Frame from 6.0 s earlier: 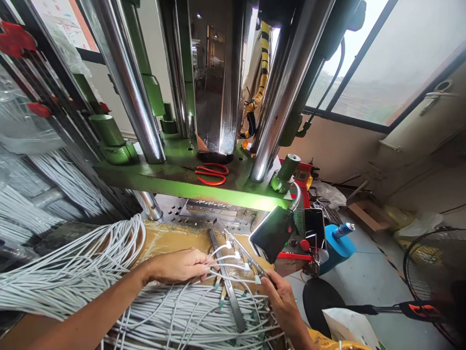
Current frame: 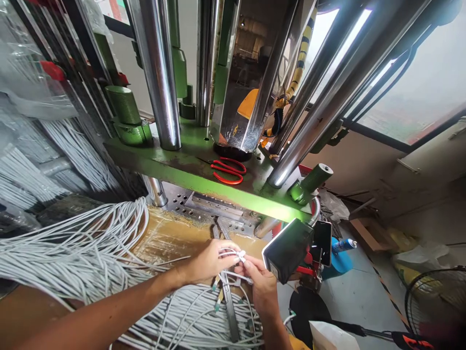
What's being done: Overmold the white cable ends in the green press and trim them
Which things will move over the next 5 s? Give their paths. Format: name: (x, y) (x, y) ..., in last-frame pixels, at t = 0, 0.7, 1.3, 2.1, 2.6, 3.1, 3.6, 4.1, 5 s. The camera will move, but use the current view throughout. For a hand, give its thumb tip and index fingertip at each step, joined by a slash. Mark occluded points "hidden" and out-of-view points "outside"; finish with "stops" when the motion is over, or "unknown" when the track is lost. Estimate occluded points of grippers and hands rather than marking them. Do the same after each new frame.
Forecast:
left hand: (236, 257)/(242, 256) (238, 257)/(239, 261) (236, 257)/(240, 259) (237, 256)/(241, 257) (237, 254)/(240, 255) (236, 256)/(240, 257) (236, 257)/(240, 257) (234, 257)/(238, 258) (233, 261)/(236, 265)

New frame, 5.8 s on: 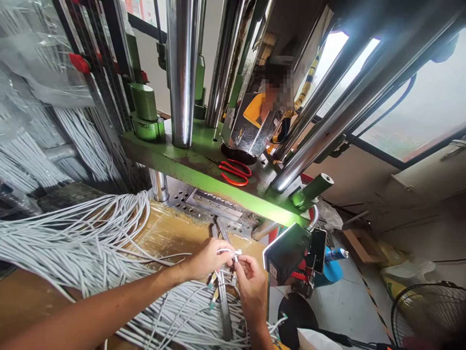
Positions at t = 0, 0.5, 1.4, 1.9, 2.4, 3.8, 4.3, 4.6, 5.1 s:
metal jig bar with brass pins: (224, 233) (224, 233) (224, 233) (224, 233) (224, 233) (224, 233) (227, 239) (230, 243) (235, 252)
bunch of white cables with white molded ends: (230, 252) (231, 253) (231, 253) (232, 254) (230, 249) (230, 267) (229, 277) (228, 289) (225, 264)
left hand: (233, 254)/(234, 262) (235, 253)/(233, 265) (234, 254)/(232, 265) (232, 257)/(230, 269) (236, 252)/(232, 262) (230, 271)/(221, 275) (227, 282)/(226, 286) (228, 298)/(218, 306) (231, 271)/(225, 276)
right hand: (237, 262)/(235, 260) (239, 262)/(234, 261) (240, 265)/(239, 261) (240, 266)/(240, 261) (251, 264)/(250, 256) (242, 290)/(237, 284) unknown

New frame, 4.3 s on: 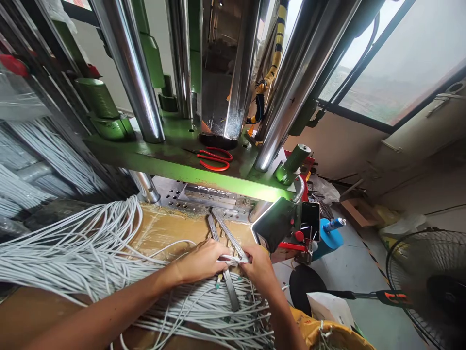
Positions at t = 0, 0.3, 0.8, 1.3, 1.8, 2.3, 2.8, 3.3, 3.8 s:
metal jig bar with brass pins: (221, 225) (223, 227) (226, 233) stops
metal jig bar with brass pins: (226, 272) (226, 272) (226, 272) (226, 272) (226, 272) (226, 272) (226, 272) (226, 272) (220, 249)
bunch of white cables with white molded ends: (230, 259) (229, 268) (223, 248) (225, 246) (225, 247) (226, 251) (226, 252) (109, 190) (86, 213)
bunch of white cables with green connector ends: (211, 287) (211, 287) (211, 287) (211, 287) (211, 287) (211, 287) (211, 287) (211, 287) (203, 259)
left hand: (227, 263)/(227, 267) (228, 276)/(221, 284) (227, 251)/(224, 258) (228, 251)/(226, 256) (226, 254)/(222, 261) (227, 260)/(222, 266) (227, 253)/(218, 269) (122, 182)/(130, 196) (140, 194)/(140, 181)

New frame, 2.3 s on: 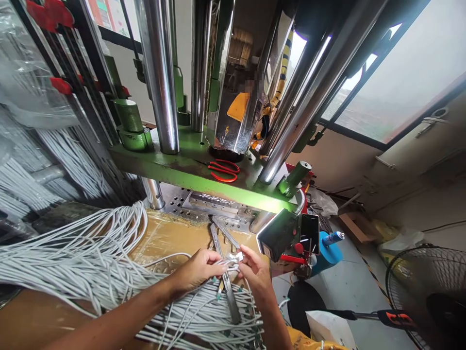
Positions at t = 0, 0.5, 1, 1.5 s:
metal jig bar with brass pins: (226, 277) (226, 277) (226, 277) (222, 258)
bunch of white cables with white molded ends: (229, 261) (229, 261) (123, 196) (100, 217)
bunch of white cables with green connector ends: (211, 289) (211, 289) (211, 289) (201, 266)
left hand: (231, 268)/(225, 276) (231, 262)/(220, 278) (136, 189)/(141, 202) (151, 200)/(151, 188)
right hand: (239, 264)/(240, 247) (236, 262)/(230, 258) (235, 299)/(234, 289) (235, 293)/(236, 266)

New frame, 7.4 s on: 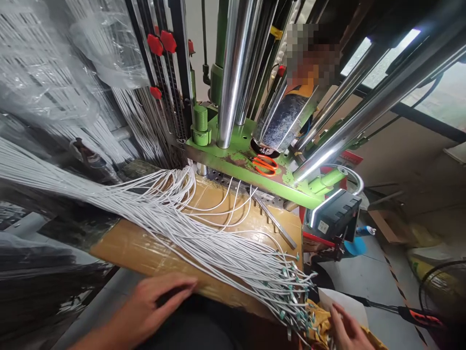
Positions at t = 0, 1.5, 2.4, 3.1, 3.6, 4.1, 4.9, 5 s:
metal jig bar with brass pins: (277, 225) (277, 225) (277, 225) (277, 225) (269, 215) (261, 224) (267, 225) (268, 226)
bunch of white cables with green connector ends: hidden (239, 283) (229, 279) (240, 260) (229, 239) (240, 259) (242, 259) (243, 256)
left hand: (188, 290)/(197, 283) (232, 289)/(233, 302) (242, 270)/(239, 282) (248, 266)/(241, 281) (246, 249)/(243, 248) (247, 259)/(257, 259) (245, 259)/(257, 258) (249, 255)/(256, 256)
right hand: (322, 308)/(319, 294) (255, 286)/(249, 288) (239, 272)/(231, 271) (258, 251)/(257, 231) (282, 232)/(278, 226) (257, 251)/(257, 235) (259, 252)/(258, 231) (256, 253)/(258, 232)

